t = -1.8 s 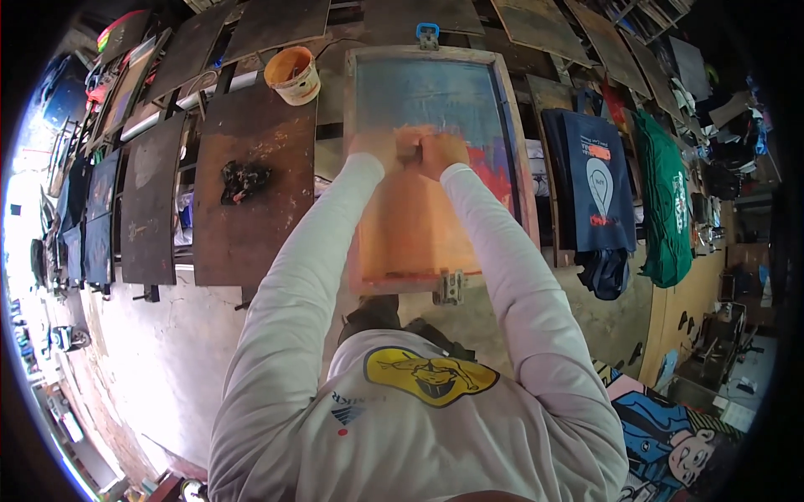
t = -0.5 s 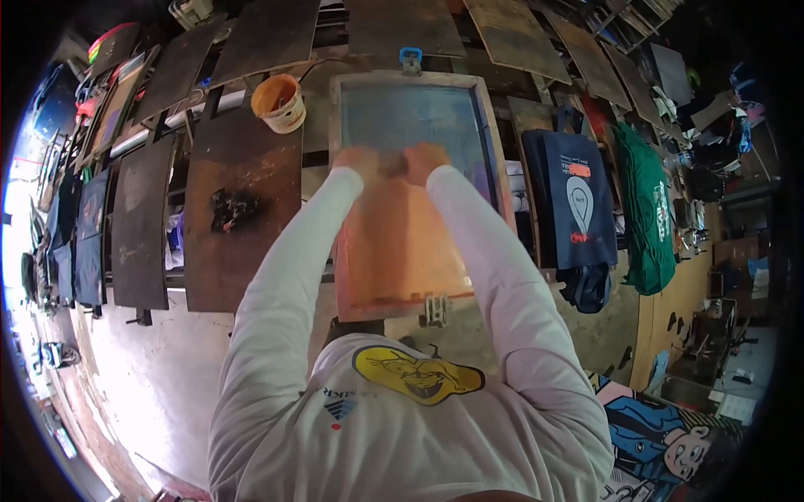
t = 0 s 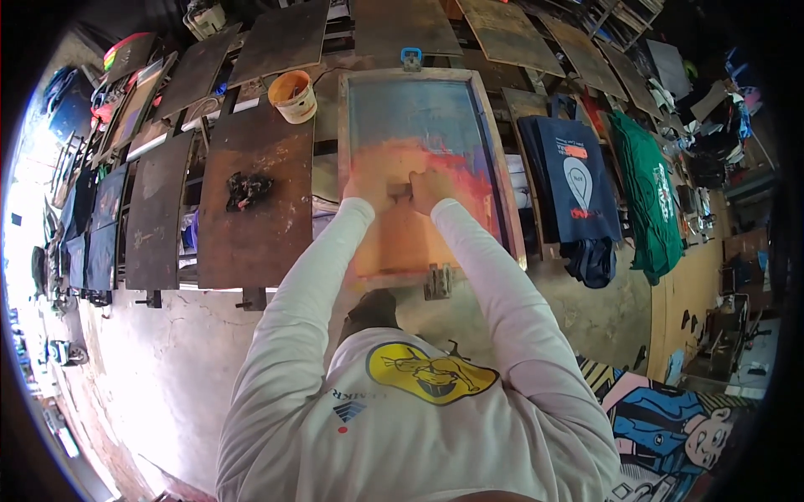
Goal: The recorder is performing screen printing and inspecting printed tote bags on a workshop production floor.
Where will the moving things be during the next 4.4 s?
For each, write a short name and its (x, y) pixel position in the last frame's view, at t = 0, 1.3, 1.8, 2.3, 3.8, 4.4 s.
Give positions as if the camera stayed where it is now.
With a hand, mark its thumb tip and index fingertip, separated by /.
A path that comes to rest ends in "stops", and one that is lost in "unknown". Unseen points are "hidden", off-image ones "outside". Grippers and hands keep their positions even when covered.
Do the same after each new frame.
wooden squeegee: (400, 190) (409, 140) (414, 146) (417, 204) (442, 198) (381, 206)
left hand: (392, 198)/(380, 187) (402, 148)/(404, 139) (402, 154)/(406, 139) (404, 208)/(400, 196) (431, 199)/(434, 188) (373, 204)/(385, 191)
right hand: (412, 196)/(417, 183) (408, 152)/(422, 142) (407, 157)/(431, 152) (426, 208)/(434, 204) (443, 213)/(453, 211) (379, 222)/(383, 215)

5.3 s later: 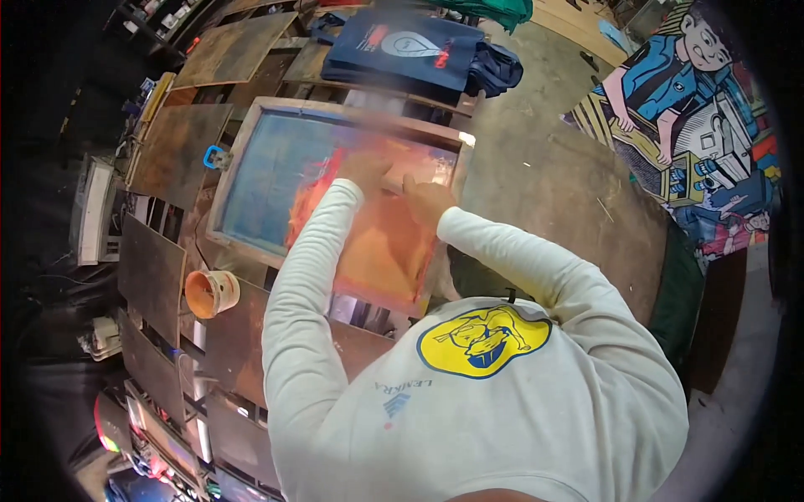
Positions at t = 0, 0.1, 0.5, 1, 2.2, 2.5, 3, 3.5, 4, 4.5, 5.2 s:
wooden squeegee: (394, 186) (395, 204) (382, 265) (404, 191) (389, 233) (371, 251) (403, 248) (409, 236) (411, 171) (423, 161) (423, 161)
wooden screen printing frame: (342, 201) (342, 201) (342, 201) (342, 201) (342, 201) (342, 201) (342, 201) (342, 201) (347, 208) (351, 196) (371, 182)
left hand: (390, 192)/(382, 173) (385, 208)/(381, 190) (371, 276)/(368, 253) (391, 203)/(386, 185) (368, 240)/(368, 228) (349, 263)/(339, 254) (398, 277)/(385, 269) (401, 268)/(381, 274) (373, 286)/(348, 300) (379, 278)/(382, 297) (390, 266)/(399, 286)
right hand: (414, 199)/(415, 190) (410, 216)/(411, 209) (393, 280)/(395, 264) (417, 209)/(419, 192) (403, 251)/(400, 244) (379, 260)/(367, 255) (415, 243)/(400, 244) (431, 225)/(414, 218) (434, 173)/(432, 162) (420, 124)/(419, 117) (427, 115)/(430, 112)

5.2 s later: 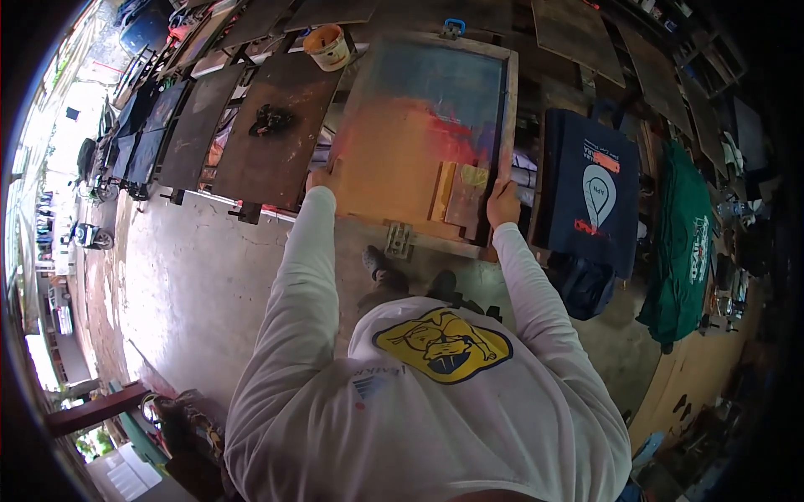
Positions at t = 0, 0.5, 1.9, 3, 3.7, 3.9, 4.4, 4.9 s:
wooden screen printing frame: (425, 136) (418, 128) (419, 129) (411, 116) (417, 113) (423, 100) stops
left hand: (343, 160)/(330, 175) (330, 148)/(321, 168) (336, 150)/(323, 166) (320, 141)/(314, 152) (310, 145)/(306, 158) (310, 146)/(307, 153) (310, 154)/(305, 162) (313, 169)/(307, 179)
right hand: (498, 180)/(506, 188) (483, 170)/(497, 174) (487, 172)/(500, 180) (472, 158)/(492, 160) (477, 169)/(492, 178) (492, 168)/(499, 173) (510, 169)/(514, 170) (523, 172)/(526, 173)

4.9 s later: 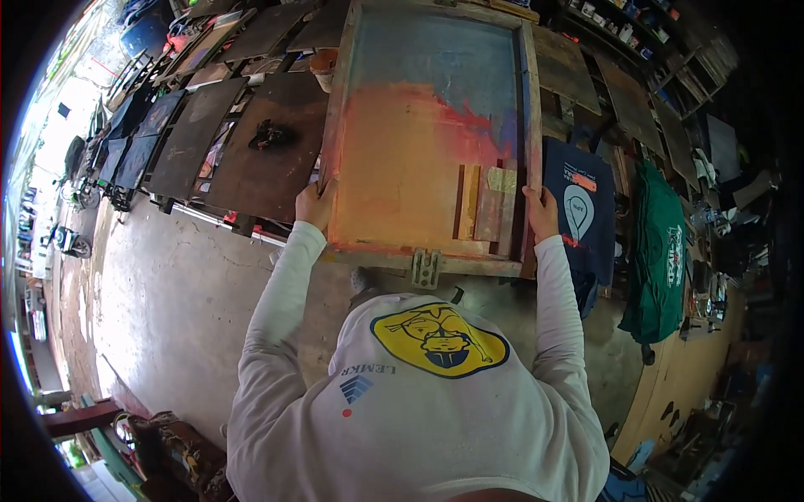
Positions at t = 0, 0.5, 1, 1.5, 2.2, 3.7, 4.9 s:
wooden screen printing frame: (433, 123) (435, 115) (420, 125) (316, 156) (162, 224) (207, 119) (228, 137)
left hand: (337, 179)/(327, 190) (329, 164)/(320, 176) (318, 189)/(307, 198) (250, 284)/(249, 282) (127, 341)/(133, 329) (125, 138)/(129, 152) (166, 141)/(168, 151)
right hand: (526, 187)/(528, 189) (523, 183)/(524, 185) (524, 185)/(518, 190) (447, 165)/(437, 168) (193, 223)/(200, 231) (204, 123)/(222, 123) (218, 132)/(224, 146)

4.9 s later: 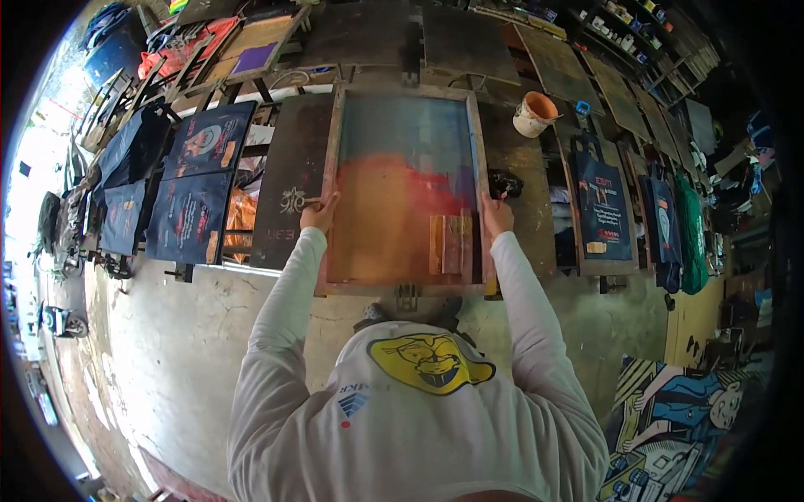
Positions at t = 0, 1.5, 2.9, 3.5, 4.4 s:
left hand: (333, 197)/(326, 213) (333, 226)/(330, 215) (634, 300)/(633, 297) (627, 228)/(623, 223) (635, 268)/(631, 265)
right hand: (482, 194)/(486, 211) (488, 237)/(497, 222) (657, 345)/(658, 336) (666, 272)/(667, 270) (638, 259)/(636, 261)

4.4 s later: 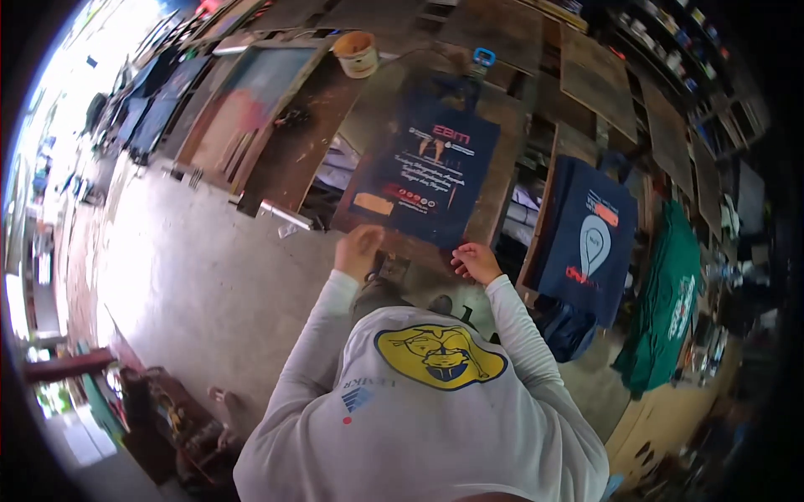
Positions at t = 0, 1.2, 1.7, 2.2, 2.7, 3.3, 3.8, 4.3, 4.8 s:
navy tote bag with red EBM logo: (427, 173) (421, 170) (423, 160) (420, 164) (426, 161) (433, 188) (439, 180) (430, 192) (432, 180)
left hand: (380, 236)/(379, 230) (382, 137)/(375, 130) (379, 126)/(373, 119) (353, 156)/(348, 149) (357, 221)/(359, 228) (350, 223)/(354, 226) (367, 202)/(368, 208) (374, 228)/(382, 232) (369, 219)/(376, 226)
right hand: (455, 251)/(457, 256) (448, 236)/(449, 243) (446, 227)/(446, 237) (447, 229)/(448, 240) (466, 223)/(462, 232) (472, 257)/(471, 267) (474, 243)/(476, 254) (469, 259)/(474, 255) (407, 259)/(430, 235)

